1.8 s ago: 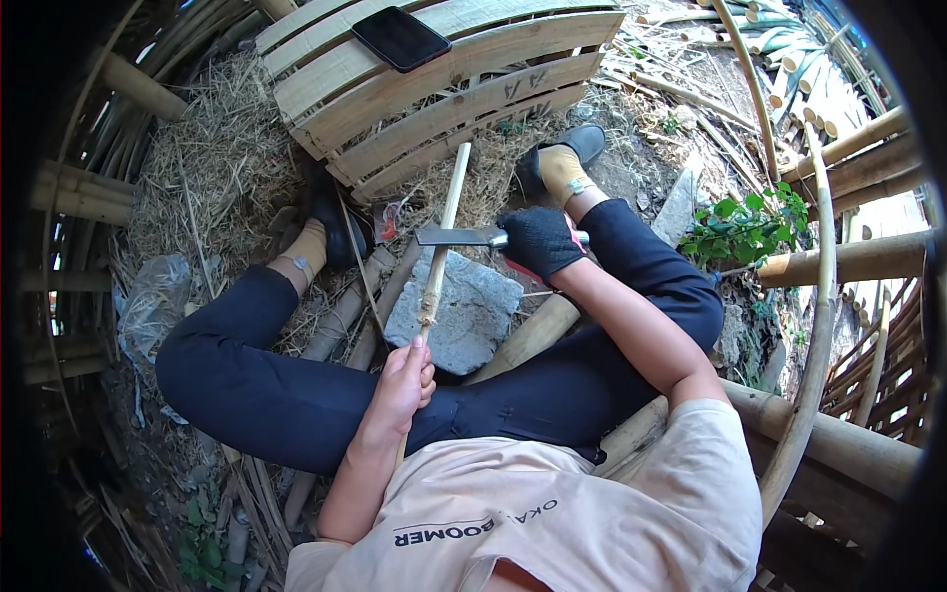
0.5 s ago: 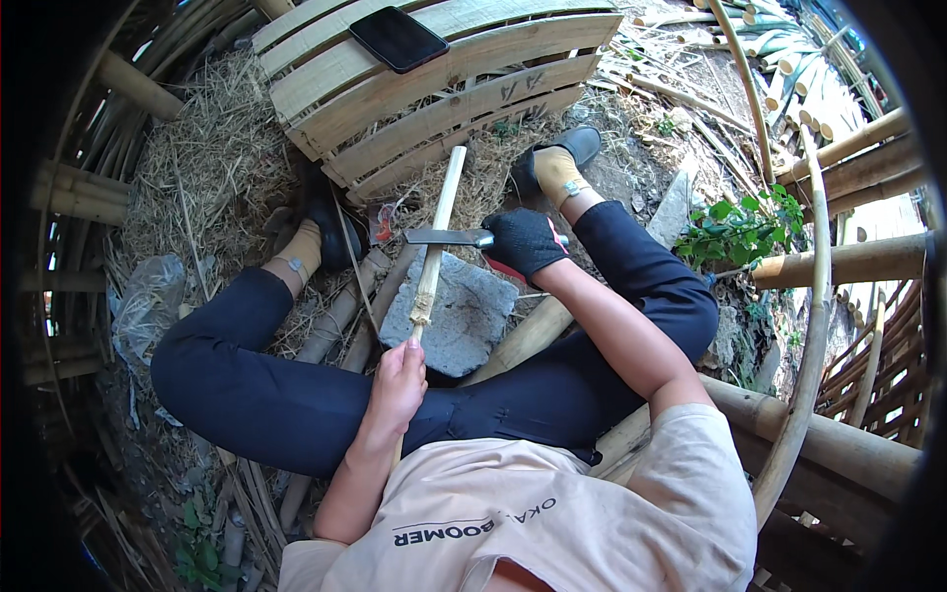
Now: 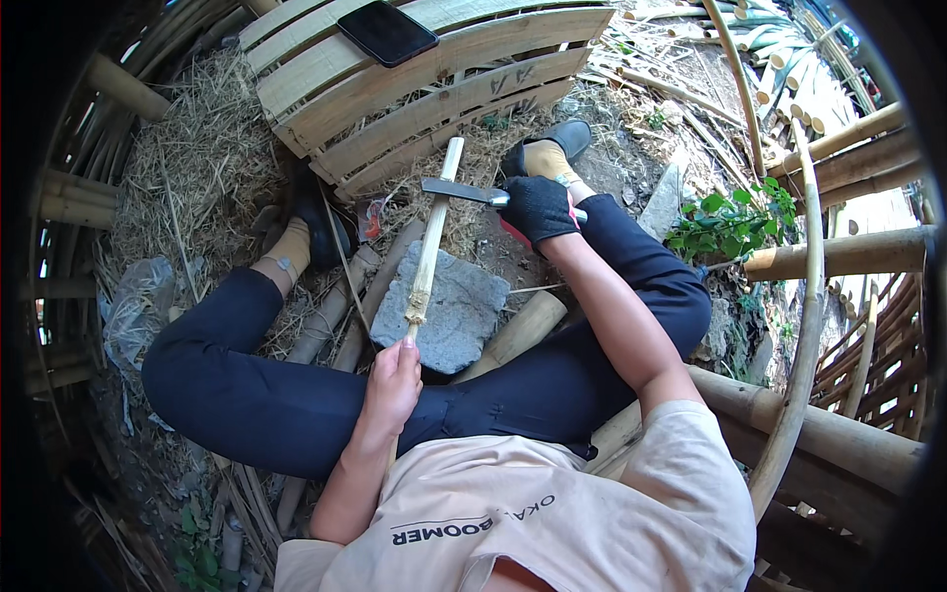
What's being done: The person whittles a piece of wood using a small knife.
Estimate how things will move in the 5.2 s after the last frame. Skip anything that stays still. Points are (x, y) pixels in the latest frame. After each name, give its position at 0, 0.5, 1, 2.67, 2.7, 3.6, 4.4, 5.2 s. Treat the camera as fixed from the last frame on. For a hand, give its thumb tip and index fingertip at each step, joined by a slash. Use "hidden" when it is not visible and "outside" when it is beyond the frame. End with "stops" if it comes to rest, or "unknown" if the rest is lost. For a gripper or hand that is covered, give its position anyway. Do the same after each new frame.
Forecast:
pale bamboo stick: (431, 250) (437, 252) (449, 260) (456, 258) (456, 257) (450, 261) stops
small knife with metal handle: (491, 197) (462, 235) (491, 203) (559, 157) (557, 160) (513, 190) (496, 203) (517, 175)
left hand: (407, 336)/(418, 362) (414, 338)/(422, 369) (422, 348)/(425, 374) (428, 344)/(434, 371) (428, 345)/(434, 372) (423, 351)/(421, 373) (420, 349)/(426, 377) (418, 354)/(423, 381)
right hand: (508, 207)/(509, 206) (486, 237)/(485, 235) (514, 206)/(511, 204) (550, 174)/(559, 172) (546, 178)/(555, 176) (522, 203)/(525, 200) (505, 211)/(509, 210) (529, 185)/(532, 185)

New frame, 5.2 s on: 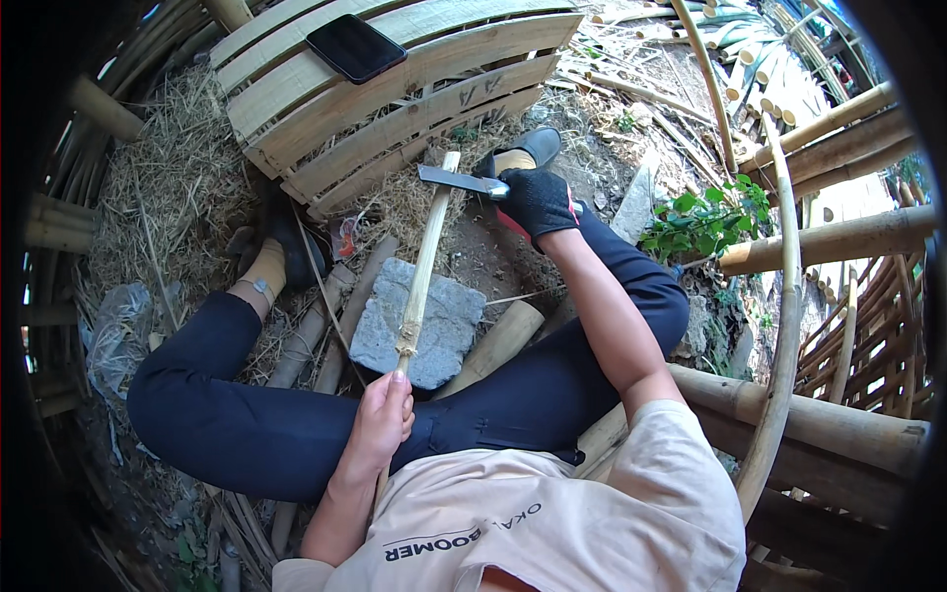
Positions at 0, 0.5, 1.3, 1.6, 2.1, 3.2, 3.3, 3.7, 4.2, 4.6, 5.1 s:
pale bamboo stick: (422, 272) (428, 278) (416, 258) (413, 261) (410, 261) (402, 265) (401, 267) (406, 271) stops
small knife with metal handle: (488, 186) (574, 140) (488, 216) (492, 201) (507, 173) (436, 263) (436, 263) (445, 251) (462, 223) (439, 260) (448, 242)
left hand: (400, 373)/(407, 399) (399, 383)/(407, 412) (392, 368)/(394, 400) (391, 363)/(405, 381) (392, 362)/(401, 387) (388, 358)/(396, 381) (388, 357)/(396, 381) (390, 358)/(400, 381) stops
right hand: (501, 196)/(505, 195) (563, 155)/(572, 156) (500, 241)/(508, 223) (502, 224)/(509, 206) (507, 201)/(515, 186) (447, 273)/(457, 266) (451, 271)/(457, 266) (467, 256)/(464, 254) (471, 232)/(477, 228) (454, 267)/(458, 261) (466, 246)/(466, 243)

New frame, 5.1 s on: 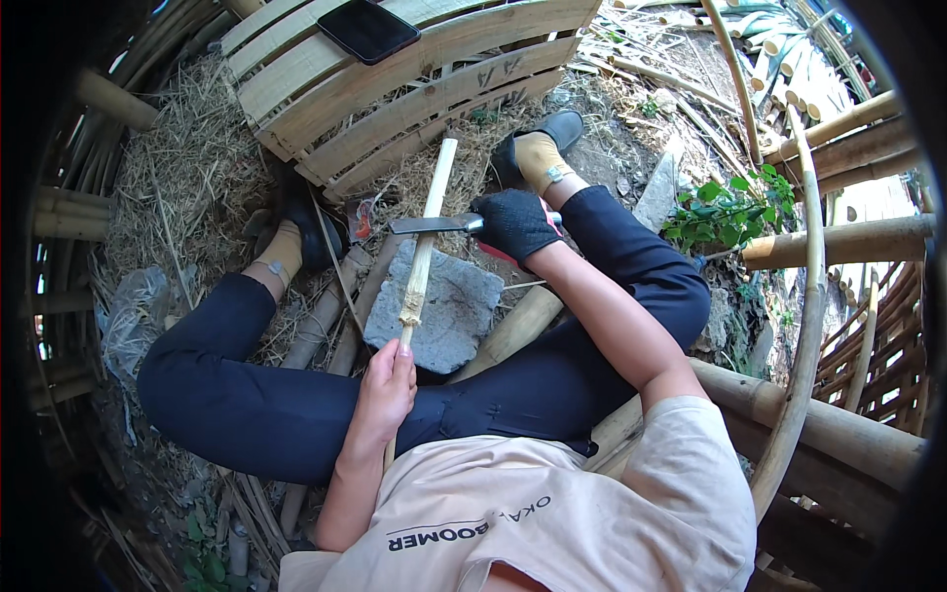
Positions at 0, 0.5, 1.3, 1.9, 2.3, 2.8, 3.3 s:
small knife with metal handle: (465, 223) (482, 199) (482, 189) (480, 202) (481, 189) (485, 200) (497, 175)
right hand: (483, 228)/(484, 225) (488, 208)/(492, 206) (497, 200)/(498, 199) (492, 206)/(493, 202) (497, 198)/(498, 197) (494, 204)/(496, 202) (507, 186)/(509, 187)

